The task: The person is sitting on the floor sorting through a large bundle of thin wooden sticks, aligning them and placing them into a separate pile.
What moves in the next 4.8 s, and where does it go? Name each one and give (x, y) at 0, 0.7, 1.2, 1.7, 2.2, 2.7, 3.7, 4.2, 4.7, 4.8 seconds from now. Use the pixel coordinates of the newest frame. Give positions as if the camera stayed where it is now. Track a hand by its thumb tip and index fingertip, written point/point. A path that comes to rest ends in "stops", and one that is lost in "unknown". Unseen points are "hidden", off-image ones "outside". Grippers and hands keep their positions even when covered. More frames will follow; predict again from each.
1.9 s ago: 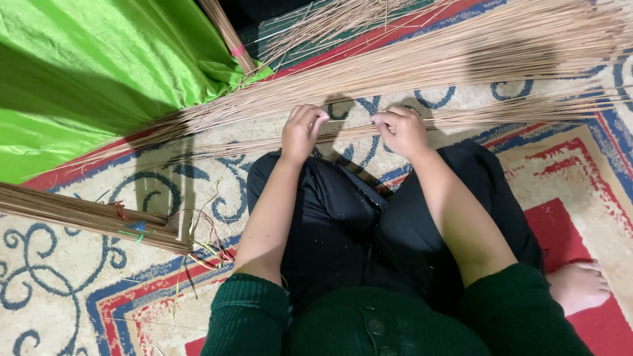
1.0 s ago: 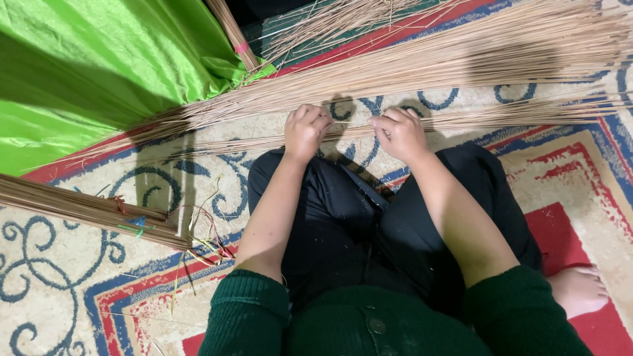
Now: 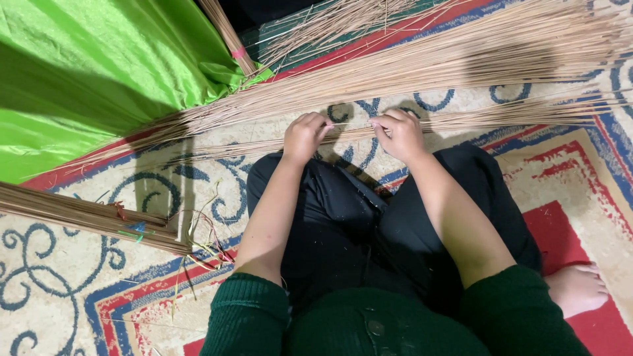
thin wooden stick: hidden hidden hidden hidden hidden hidden (370, 95) (357, 97) (365, 92) (354, 111)
left hand: (332, 127)/(329, 125) (332, 131)/(327, 127) (327, 124)/(325, 113) (328, 128)/(326, 126) (326, 133)/(324, 131) (328, 147)/(323, 131) (328, 109)/(328, 105) (346, 102)/(346, 99) (310, 108)/(309, 107) (328, 118)/(323, 117)
right hand: (374, 125)/(369, 124) (375, 124)/(369, 123) (375, 124)/(371, 121) (376, 127)/(371, 124) (385, 123)/(383, 121) (375, 142)/(372, 122) (377, 98)/(377, 95) (361, 95)/(359, 94) (383, 92)/(381, 93) (363, 108)/(363, 109)

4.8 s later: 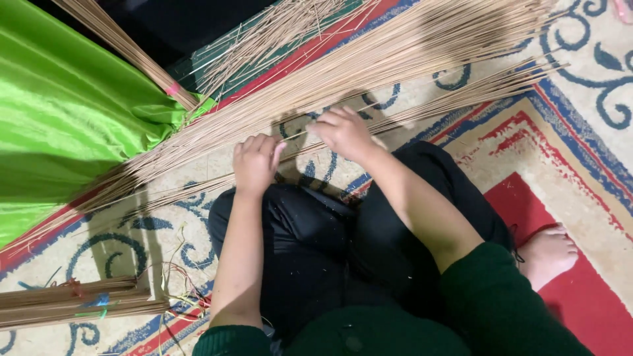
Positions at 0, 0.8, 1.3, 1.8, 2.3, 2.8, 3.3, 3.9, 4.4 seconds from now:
thin wooden stick: (305, 132) (312, 133) (315, 129) (316, 126) (314, 137) (308, 141) (308, 139) (310, 129) (316, 143)
left hand: (281, 143)/(276, 143) (275, 148)/(271, 149) (265, 148)/(263, 146) (267, 148)/(263, 149) (284, 149)/(279, 150) (291, 147)/(288, 146) (293, 146)/(289, 148) (207, 170)/(206, 170) (210, 175)/(205, 177)
right hand: (313, 128)/(313, 129) (332, 129)/(333, 127) (357, 121)/(354, 118) (354, 117)/(353, 117) (326, 135)/(326, 134) (320, 140)/(318, 137) (324, 139)/(320, 134) (374, 112)/(372, 112) (364, 128)/(360, 131)

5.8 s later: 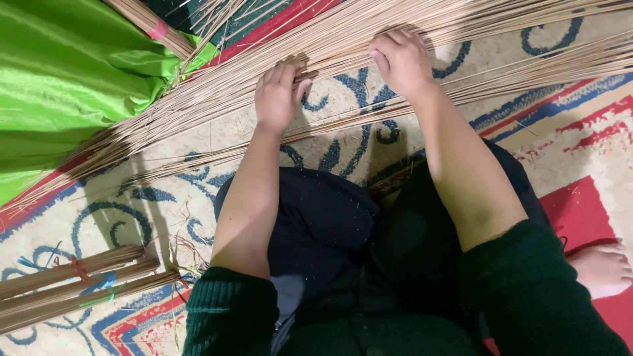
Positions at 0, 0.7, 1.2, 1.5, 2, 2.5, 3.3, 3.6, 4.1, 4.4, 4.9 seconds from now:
thin wooden stick: (356, 58) (334, 89) (333, 125) (330, 128) (329, 128) (326, 135) (317, 102) (328, 97) (327, 107) (337, 122) (340, 120)
left hand: (310, 81)/(303, 66) (295, 118)/(282, 110) (313, 135)/(307, 133) (310, 132)/(305, 134) (311, 138)/(305, 136) (321, 140)/(315, 139) (254, 125)/(253, 126) (255, 123)/(253, 123) (284, 123)/(276, 129) (315, 127)/(310, 132) (315, 126)/(311, 126)
right hand: (375, 49)/(372, 54) (340, 89)/(343, 87) (346, 121)/(346, 120) (343, 125)/(343, 127) (344, 124)/(345, 126) (330, 134)/(333, 133) (419, 85)/(418, 82) (422, 82)/(422, 78) (420, 93)/(419, 88) (353, 124)/(348, 121) (356, 124)/(351, 117)

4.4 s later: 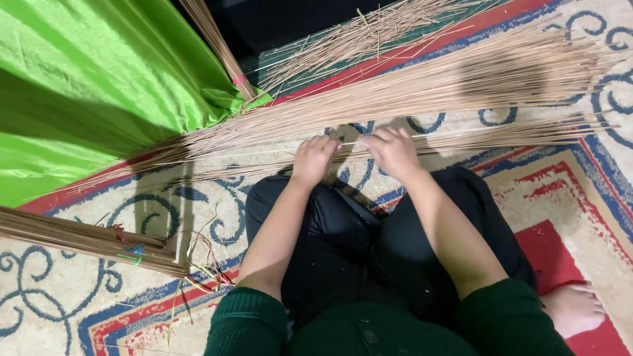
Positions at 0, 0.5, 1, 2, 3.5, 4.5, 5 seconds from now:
thin wooden stick: (354, 142) (355, 143) (357, 140) (353, 141) (358, 138) (359, 144) (371, 148)
left hand: (338, 145)/(334, 148) (337, 148)/(333, 147) (331, 143)/(328, 142) (331, 145)/(331, 145) (331, 145)/(331, 145) (232, 163)/(230, 162) (354, 154)/(353, 153)
right hand: (365, 144)/(362, 142) (367, 145)/(364, 141) (375, 142)/(371, 139) (368, 143)/(364, 142) (376, 138)/(372, 136) (409, 144)/(405, 141) (385, 146)/(382, 147)

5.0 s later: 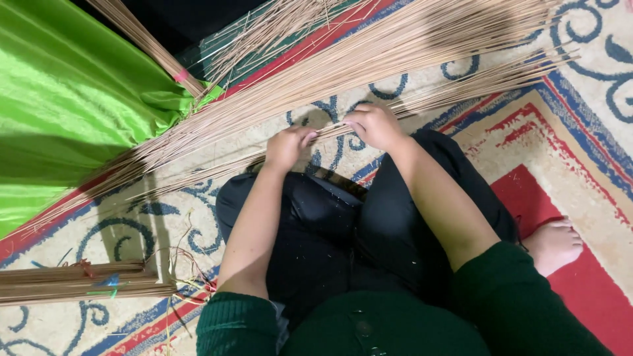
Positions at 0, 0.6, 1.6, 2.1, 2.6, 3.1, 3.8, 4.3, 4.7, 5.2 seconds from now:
thin wooden stick: (333, 127) (316, 122) (313, 124) (310, 137) (310, 138) (316, 135) (316, 138) (325, 122) (324, 127) hidden
left hand: (317, 136)/(316, 135) (169, 168)/(171, 166) (237, 151)/(232, 150) (253, 150)/(252, 148) (231, 145)/(239, 152) (259, 148)/(245, 143) (249, 130)/(256, 144) (195, 152)/(194, 161) (252, 151)/(251, 151) (268, 141)/(262, 145)
right hand: (347, 122)/(344, 123) (413, 97)/(403, 93) (359, 114)/(356, 115) (325, 132)/(320, 134) (318, 138)/(310, 142) (323, 133)/(317, 135) (318, 137)/(312, 138) (348, 119)/(346, 117) (336, 122)/(334, 124) (339, 128)/(337, 126)

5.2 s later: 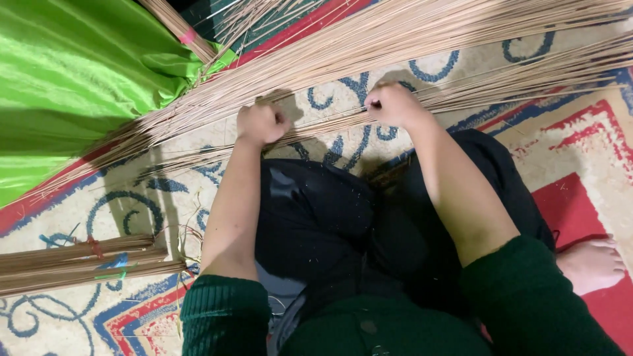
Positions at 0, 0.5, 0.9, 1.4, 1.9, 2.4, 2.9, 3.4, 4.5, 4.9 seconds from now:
thin wooden stick: hidden (341, 78) (340, 78) (327, 82) (335, 111) (334, 119) (337, 120) (337, 119) (337, 127) (341, 110)
left hand: (287, 124)/(280, 126) (294, 95)/(288, 96) (294, 97)/(288, 93) (302, 92)/(303, 90) (289, 127)/(287, 128) (294, 130)/(290, 129) (295, 129)/(291, 131) (298, 128)/(292, 133) (326, 126)/(318, 131) (308, 119)/(304, 123)
right hand: (369, 116)/(367, 113) (362, 79)/(353, 74) (358, 75)/(357, 76) (337, 83)/(331, 80) (377, 105)/(377, 101) (397, 108)/(397, 106) (384, 115)/(385, 111) (379, 110)/(376, 110) (351, 131)/(347, 127) (406, 102)/(402, 98)

